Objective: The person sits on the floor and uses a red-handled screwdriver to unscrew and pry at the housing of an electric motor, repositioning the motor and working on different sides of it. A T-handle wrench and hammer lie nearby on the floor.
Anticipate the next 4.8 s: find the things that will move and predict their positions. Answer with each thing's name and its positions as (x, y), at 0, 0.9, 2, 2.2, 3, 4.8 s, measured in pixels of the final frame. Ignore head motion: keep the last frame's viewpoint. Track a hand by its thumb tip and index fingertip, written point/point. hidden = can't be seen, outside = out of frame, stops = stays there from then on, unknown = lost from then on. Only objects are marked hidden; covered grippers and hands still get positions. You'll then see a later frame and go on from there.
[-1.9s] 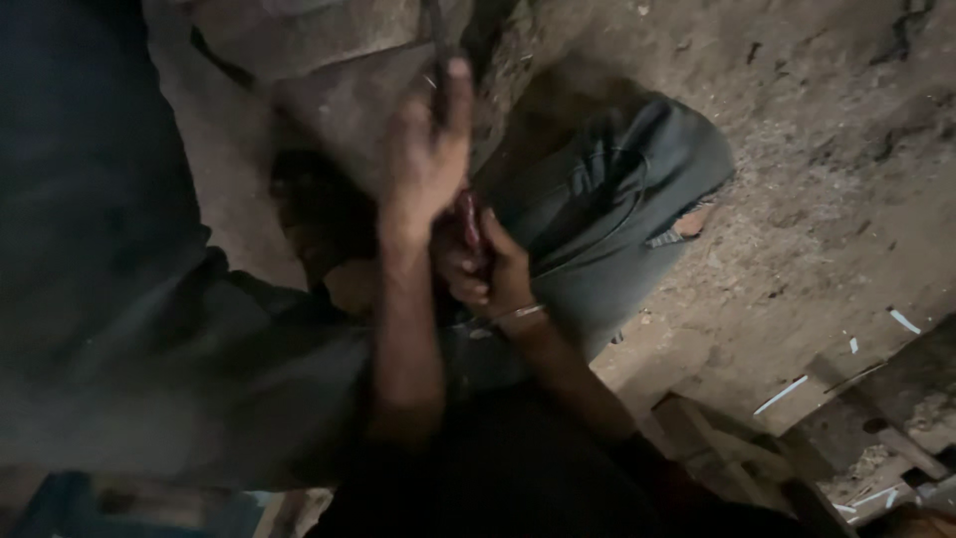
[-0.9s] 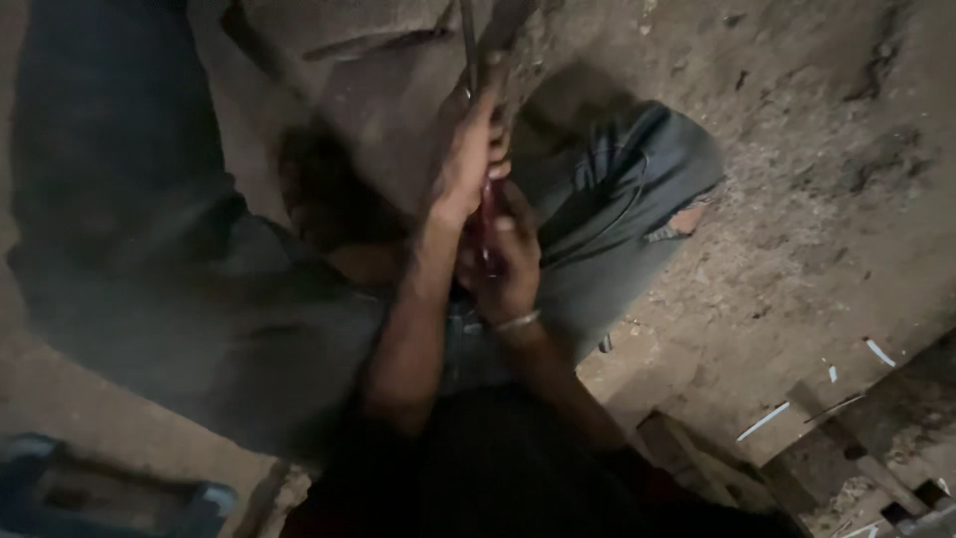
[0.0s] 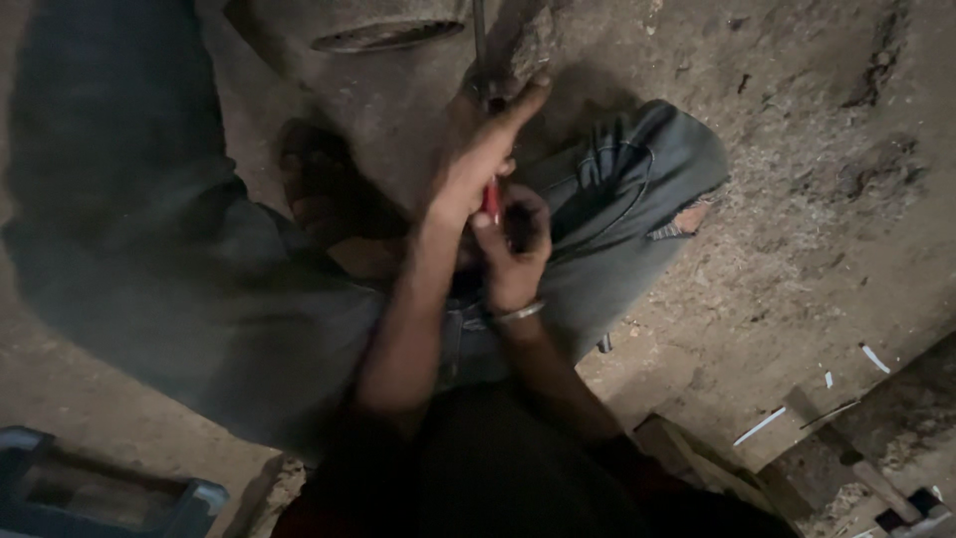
left hand: (529, 94)/(515, 104) (533, 88)/(543, 88) (509, 86)/(506, 110) (501, 88)/(488, 105) (494, 68)/(501, 78) (492, 78)/(510, 93)
right hand: (490, 219)/(504, 204) (510, 227)/(507, 194) (488, 215)/(505, 184) (506, 201)/(495, 172) (501, 144)/(485, 145) outside

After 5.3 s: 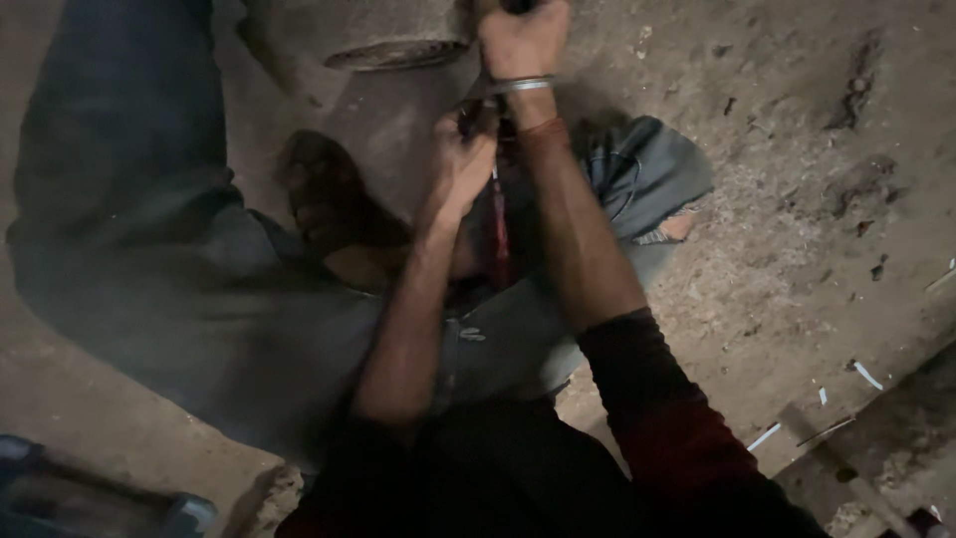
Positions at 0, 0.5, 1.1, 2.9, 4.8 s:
left hand: (493, 103)/(496, 125) (496, 107)/(498, 121) (500, 106)/(503, 114) (506, 116)/(506, 112) (159, 394)/(129, 316)

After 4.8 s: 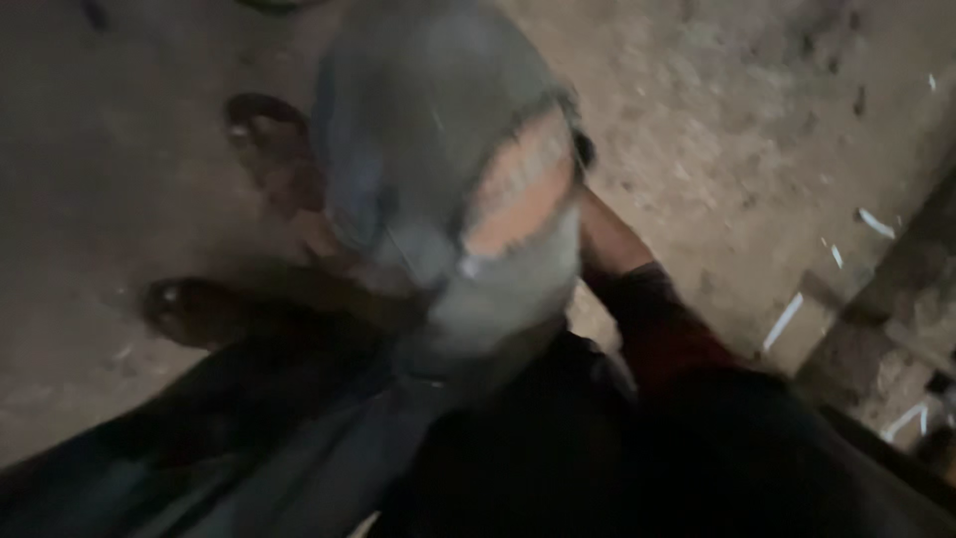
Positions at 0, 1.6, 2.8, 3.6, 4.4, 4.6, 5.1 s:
red-handled screwdriver: hidden hidden (344, 125) (369, 144) stops
left hand: outside outside (323, 13)/outside (307, 19)/outside (301, 23)/(295, 0) (299, 19)/outside (299, 25)/(285, 3)
right hand: (445, 59)/(462, 29) outside (337, 150)/(349, 141) (373, 168)/(374, 161) (375, 154)/(369, 178) (387, 167)/(367, 179) (369, 167)/(374, 152)

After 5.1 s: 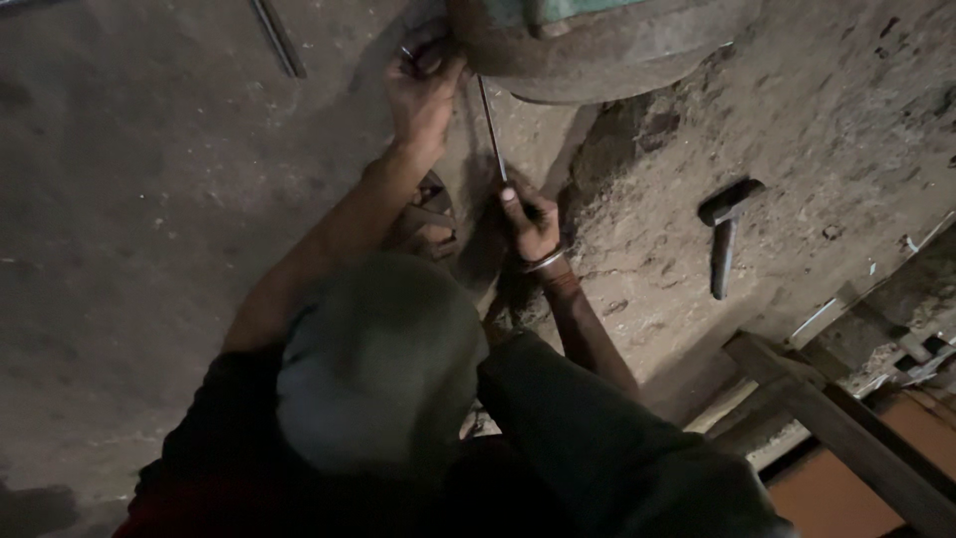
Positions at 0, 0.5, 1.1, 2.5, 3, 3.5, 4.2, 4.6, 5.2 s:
red-handled screwdriver: (499, 161) (499, 162) (501, 164) (494, 168) (495, 167) (494, 175) (483, 185) (479, 185) (485, 176)
left hand: (466, 40)/(455, 12) (466, 45)/(451, 27) (500, 31)/(484, 2) (473, 62)/(454, 26) (462, 65)/(447, 21) (477, 86)/(468, 62) (447, 84)/(439, 60) (461, 82)/(456, 71) (469, 66)/(463, 55)
right hand: (506, 192)/(503, 169) (498, 193)/(507, 170) (518, 188)/(517, 162) (511, 204)/(493, 206) (494, 210)/(512, 193) (488, 221)/(508, 204) (498, 232)/(486, 222) (485, 236)/(484, 229) (483, 212)/(482, 199)

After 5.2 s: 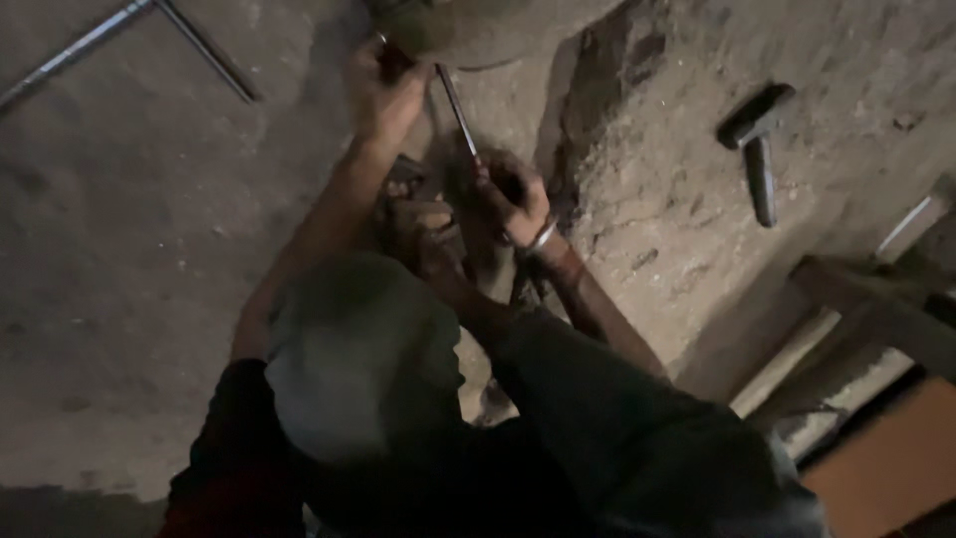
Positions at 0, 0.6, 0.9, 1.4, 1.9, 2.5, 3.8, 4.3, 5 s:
red-handled screwdriver: (472, 149) (503, 159) (486, 162) stops
left hand: (436, 38)/(428, 28) (406, 11)/(411, 2) (397, 20)/outside (397, 7)/outside (399, 15)/outside outside outside outside/(436, 12) outside
right hand: (485, 185)/(482, 172) (484, 196)/(507, 180) (535, 116)/(544, 63) outside outside outside (560, 1)/outside outside outside

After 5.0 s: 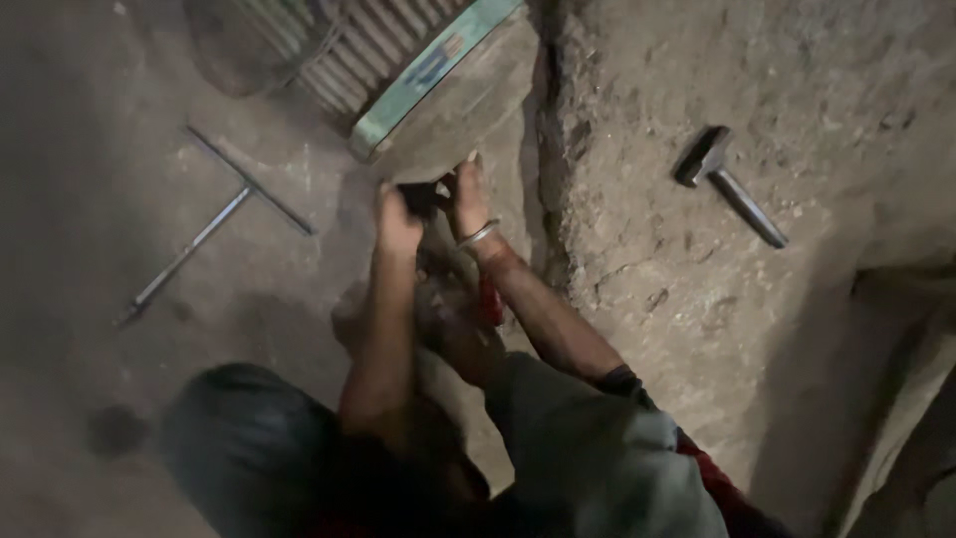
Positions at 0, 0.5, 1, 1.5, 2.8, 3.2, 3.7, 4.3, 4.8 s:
red-handled screwdriver: (484, 254) (484, 254) (484, 254) (484, 254) (484, 254) (484, 254) (484, 254) (479, 241) (482, 231)
left hand: (391, 147)/(416, 125) (418, 169)/(425, 137) (391, 141)/(418, 126) (385, 139)/(410, 124) (381, 146)/(405, 127) (391, 141)/(411, 129) (438, 143)/(416, 123) (405, 143)/(420, 142) (415, 139)/(418, 117)
right hand: (420, 123)/(435, 113) (450, 111)/(471, 91) (459, 108)/(421, 92) (453, 106)/(436, 96) (449, 101)/(459, 92) (455, 107)/(428, 113) (463, 96)/(415, 95) (474, 288)/(483, 264) (498, 276)/(496, 256)

